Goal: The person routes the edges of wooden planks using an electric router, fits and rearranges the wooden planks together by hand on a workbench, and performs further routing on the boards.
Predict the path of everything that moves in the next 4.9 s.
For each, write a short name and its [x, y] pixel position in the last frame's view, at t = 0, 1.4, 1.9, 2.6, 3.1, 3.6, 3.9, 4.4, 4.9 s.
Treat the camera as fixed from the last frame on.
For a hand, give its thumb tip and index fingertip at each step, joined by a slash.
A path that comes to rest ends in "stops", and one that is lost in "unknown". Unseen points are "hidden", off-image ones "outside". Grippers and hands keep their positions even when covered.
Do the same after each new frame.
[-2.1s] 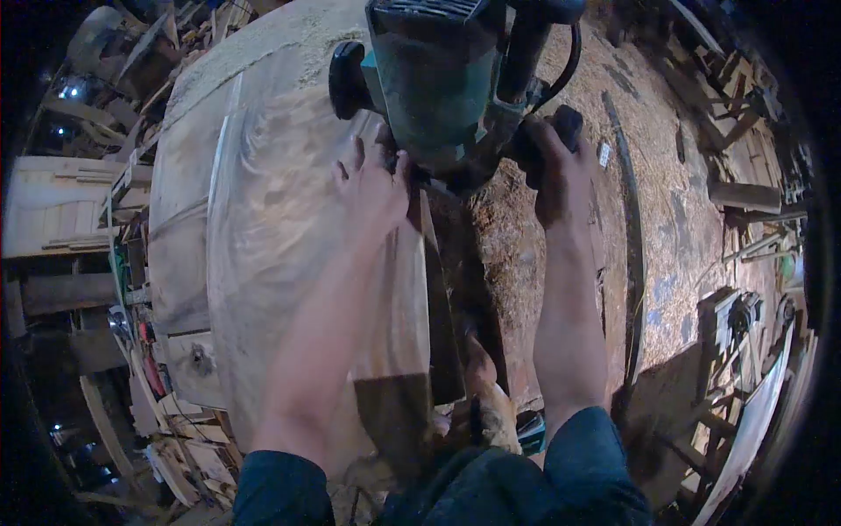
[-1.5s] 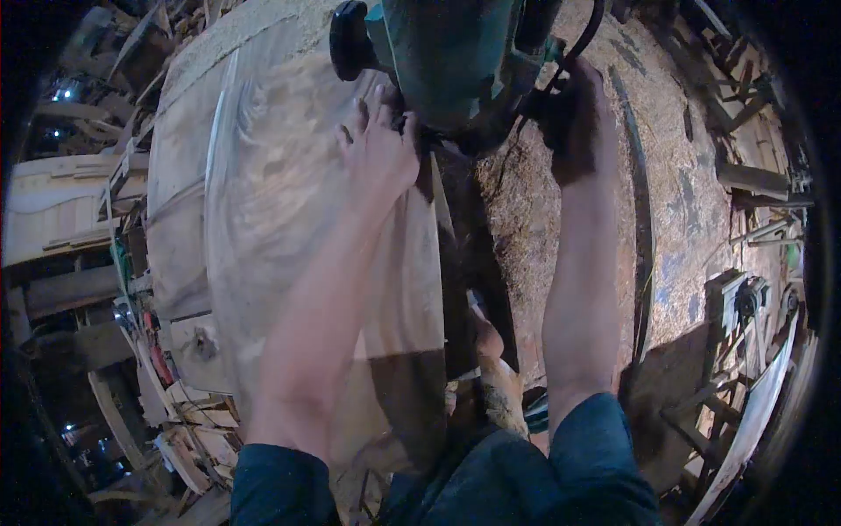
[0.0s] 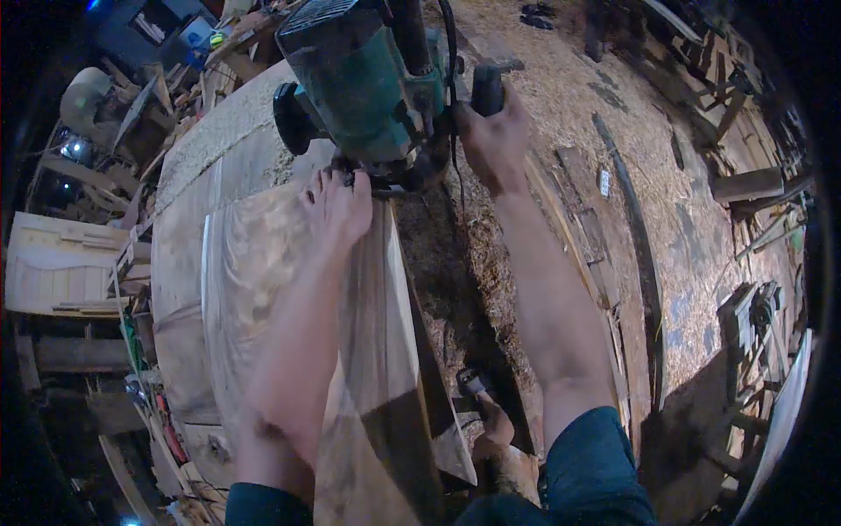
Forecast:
teal electric router: [374, 92] [370, 125] [369, 119] [370, 99] [371, 100] [364, 122] [370, 133] [369, 148] [367, 149]
left hand: [358, 172]/[333, 165] [357, 203]/[337, 185] [356, 189]/[332, 190] [359, 175]/[335, 184] [357, 181]/[335, 188] [359, 210]/[340, 204] [359, 230]/[338, 215] [360, 243]/[342, 223] [359, 246]/[333, 238]
right hand: [456, 103]/[477, 83] [458, 135]/[480, 113] [454, 114]/[466, 106] [452, 95]/[471, 78] [456, 108]/[473, 93] [458, 138]/[483, 109] [463, 160]/[495, 128] [469, 183]/[509, 144] [465, 179]/[499, 142]

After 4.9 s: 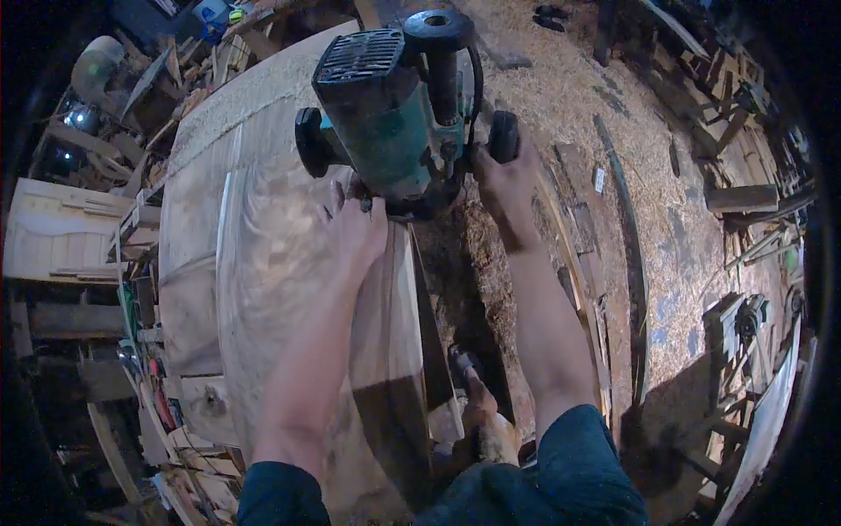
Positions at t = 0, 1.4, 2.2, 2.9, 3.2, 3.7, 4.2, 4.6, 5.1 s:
teal electric router: [392, 118] [404, 216] [416, 334] [426, 397] [421, 407] [421, 380] [408, 278] [397, 182] [391, 128]
left hand: [376, 198]/[352, 193] [377, 287]/[360, 260] [387, 383]/[371, 349] [393, 427]/[385, 401] [394, 436]/[389, 414] [390, 420]/[381, 390] [386, 340]/[368, 305] [379, 258]/[362, 235] [378, 195]/[357, 182]
right hand: [470, 148]/[499, 122] [487, 255]/[531, 220] [505, 389]/[537, 354] [499, 444]/[536, 423] [496, 456]/[540, 430] [497, 413]/[543, 383] [493, 318]/[532, 278] [480, 206]/[512, 174] [471, 138]/[497, 117]

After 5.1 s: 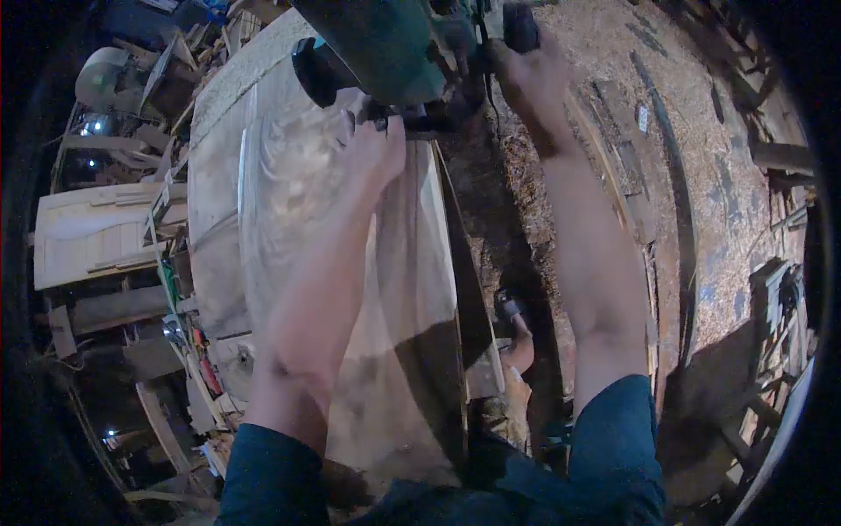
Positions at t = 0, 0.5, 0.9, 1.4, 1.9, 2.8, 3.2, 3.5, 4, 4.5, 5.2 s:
teal electric router: [397, 46] [388, 28] [386, 29] [400, 91] [448, 243] [474, 334] [482, 348] [486, 371] [492, 406] [495, 430] [496, 465]
left hand: [394, 120]/[372, 112] [382, 85]/[360, 82] [377, 88]/[361, 85] [396, 167]/[375, 156] [424, 305]/[407, 270] [438, 369]/[422, 338] [445, 379]/[431, 350] [448, 398]/[435, 368] [449, 421]/[444, 395] [452, 438]/[454, 420] [454, 457]/[445, 440]
right hand: [487, 44]/[514, 22] [460, 9]/[480, 4] [452, 7]/outside [504, 99]/[527, 69] [560, 296]/[611, 249] [568, 397]/[615, 368] [569, 412]/[616, 384] [570, 421]/[614, 394] [560, 455]/[605, 428] [559, 470]/[602, 451] [553, 504]/[572, 499]

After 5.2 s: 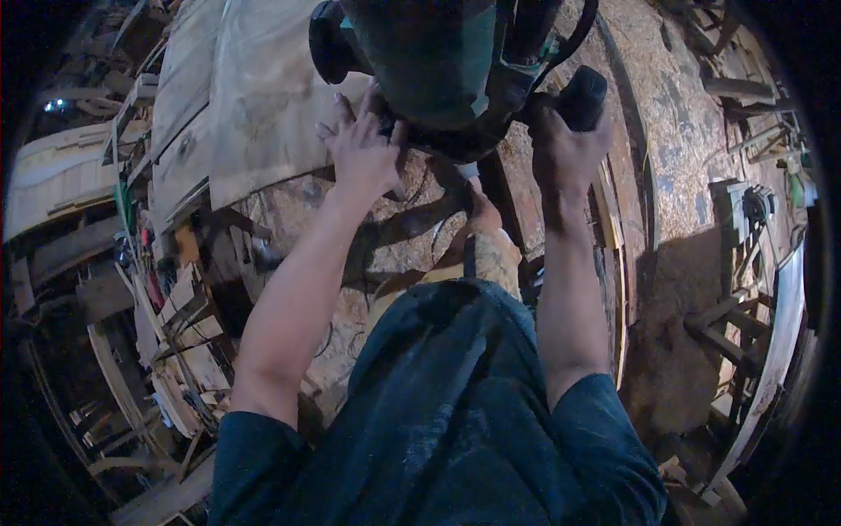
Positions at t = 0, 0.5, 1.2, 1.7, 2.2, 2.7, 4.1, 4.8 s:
teal electric router: [440, 60] [446, 80] [450, 92] [453, 95] [455, 100] [452, 74] outside outside
left hand: [396, 142]/[384, 116] [403, 141]/[385, 109] [407, 141]/[388, 106] [408, 142]/[393, 108] [412, 139]/[396, 103] [406, 129]/[393, 100] outside outside
right hand: [537, 103]/[558, 93] [552, 130]/[565, 123] [554, 144]/[568, 139] [553, 148]/[564, 150] [555, 155]/[569, 155] [553, 118]/[566, 120] outside outside

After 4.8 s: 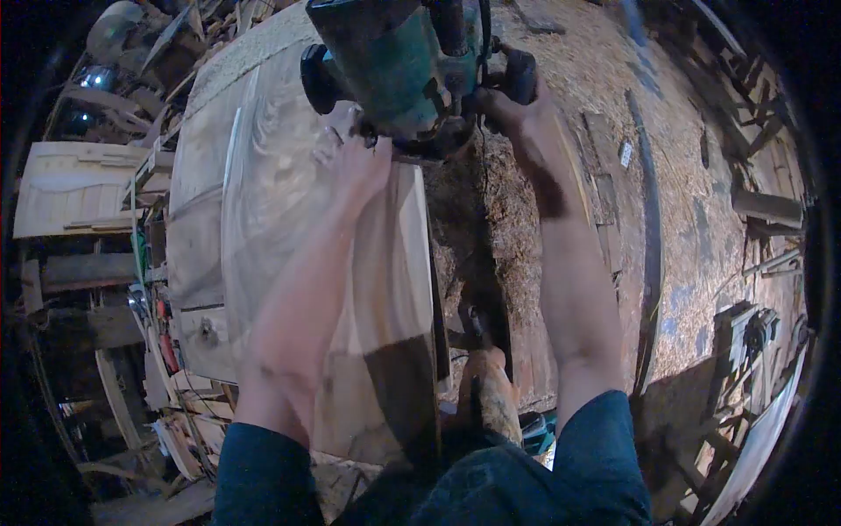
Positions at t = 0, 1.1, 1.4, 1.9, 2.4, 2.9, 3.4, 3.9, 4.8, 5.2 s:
teal electric router: [402, 72] [408, 28] [408, 13] [403, 9] [399, 3] outside outside [562, 174] [519, 191] [516, 203]
left hand: [384, 137]/[363, 129] [386, 79]/[362, 84] [385, 71]/[361, 67] [381, 64]/[359, 66] [376, 56]/[353, 60] [379, 54]/[357, 67] [400, 66]/[353, 61] [408, 135]/[358, 93] stops
right hand: [482, 93]/[499, 62] [473, 24]/[468, 18] [473, 18]/[474, 7] [464, 9]/[463, 4] [458, 8]/outside [454, 2]/outside [484, 9]/[486, 2] [569, 213]/[568, 213] [526, 218]/[524, 219] [524, 228]/[521, 230]

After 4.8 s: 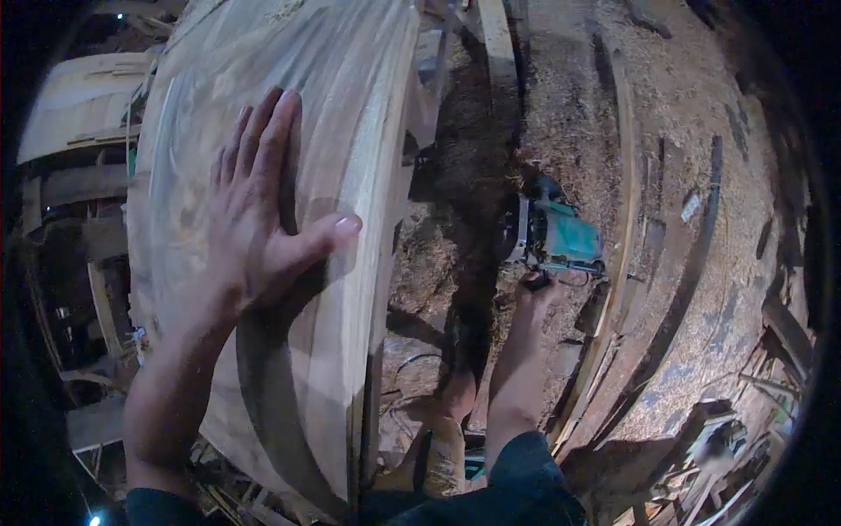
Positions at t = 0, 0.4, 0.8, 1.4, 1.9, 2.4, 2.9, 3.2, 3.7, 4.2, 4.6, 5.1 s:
teal electric router: [556, 237] [547, 243] [546, 244] [537, 290] [537, 290] [537, 290] [537, 290] hidden hidden hidden hidden hidden
wide pale wooden plank with swirled grain: [250, 224] [250, 224] [250, 224] [242, 290] [210, 353] [167, 341] [152, 296] [134, 186] [141, 108] [141, 108] [126, 105] [110, 135]
left hand: [355, 227]/[287, 95] [356, 221]/[287, 94] [354, 221]/[289, 93] [348, 491]/[304, 427] [305, 513]/[280, 503] [188, 435]/[172, 424] [156, 355]/[141, 352] [122, 243]/[111, 239] [123, 224]/[116, 213] [126, 214]/[117, 205] [125, 164]/[115, 155] [106, 201]/[109, 188]
right hand: [551, 273]/[548, 271] [545, 276]/[540, 276] [541, 274]/[535, 273] [520, 354]/[545, 333] [288, 471]/[272, 459] [261, 449]/[226, 427] [215, 401]/[184, 373] [167, 275]/[148, 240] [161, 191]/[165, 150] [255, 381]/[274, 390] [170, 164]/[169, 119] [147, 206]/[160, 165]

